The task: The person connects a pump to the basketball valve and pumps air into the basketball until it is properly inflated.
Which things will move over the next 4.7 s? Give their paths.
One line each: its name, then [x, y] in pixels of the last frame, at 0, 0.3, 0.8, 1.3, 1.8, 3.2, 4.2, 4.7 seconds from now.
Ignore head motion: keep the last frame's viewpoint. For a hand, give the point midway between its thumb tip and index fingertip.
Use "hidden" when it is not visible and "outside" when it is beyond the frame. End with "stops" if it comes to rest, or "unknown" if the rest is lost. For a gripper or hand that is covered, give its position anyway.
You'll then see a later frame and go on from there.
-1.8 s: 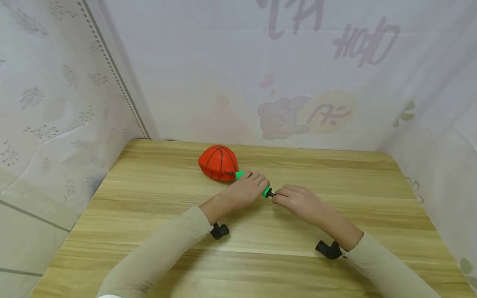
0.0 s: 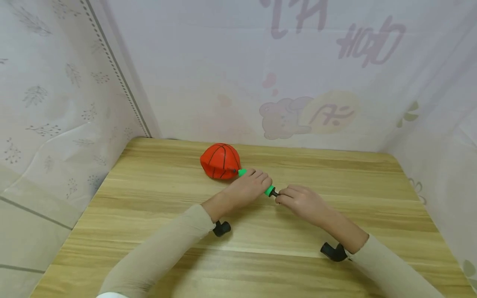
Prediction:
right hand: [273, 204] [287, 213] [302, 219] [279, 206] [273, 203] [275, 203] [299, 218] [283, 209]

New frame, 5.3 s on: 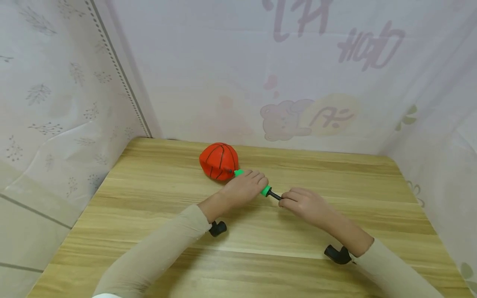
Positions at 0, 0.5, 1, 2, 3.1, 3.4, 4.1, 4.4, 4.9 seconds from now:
right hand: [276, 207] [299, 221] [283, 210] [293, 214] [269, 201] [283, 209] [283, 206] [272, 200] [277, 205]

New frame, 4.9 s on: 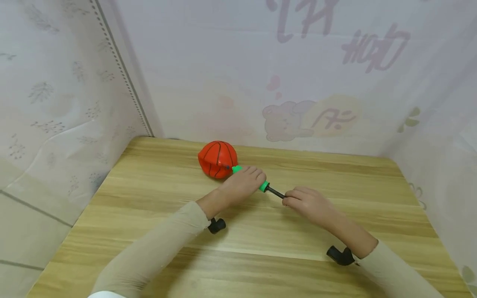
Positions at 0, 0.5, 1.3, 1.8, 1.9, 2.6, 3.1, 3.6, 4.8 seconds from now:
right hand: [279, 206] [296, 215] [269, 199] [291, 212] [295, 214] [270, 198] [280, 204] [294, 211] [294, 213]

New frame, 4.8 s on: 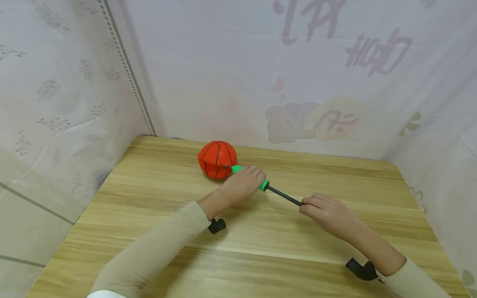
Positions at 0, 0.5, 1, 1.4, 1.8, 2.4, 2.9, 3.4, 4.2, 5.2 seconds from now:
right hand: [296, 213] [286, 206] [271, 198] [286, 208] [296, 215] [272, 199] [287, 208] [294, 212] [271, 198] [288, 207]

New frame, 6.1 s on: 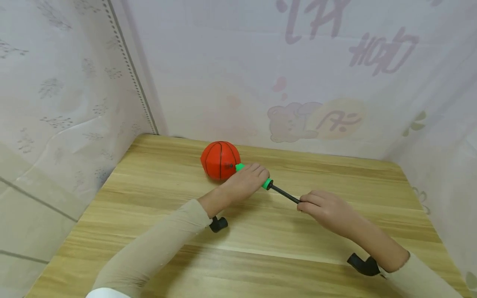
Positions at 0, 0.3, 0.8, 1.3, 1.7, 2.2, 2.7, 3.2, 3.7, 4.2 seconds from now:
right hand: [295, 210] [301, 213] [274, 197] [272, 195] [285, 205] [290, 211] [269, 196] [299, 211] [282, 201] [276, 199]

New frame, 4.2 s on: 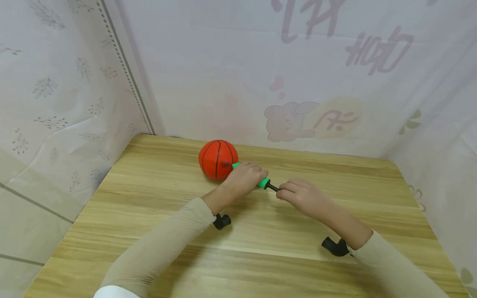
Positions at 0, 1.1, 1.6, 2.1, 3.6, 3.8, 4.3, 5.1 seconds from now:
right hand: [273, 199] [271, 198] [285, 209] [294, 216] [293, 216] [282, 206] [273, 198] [300, 216]

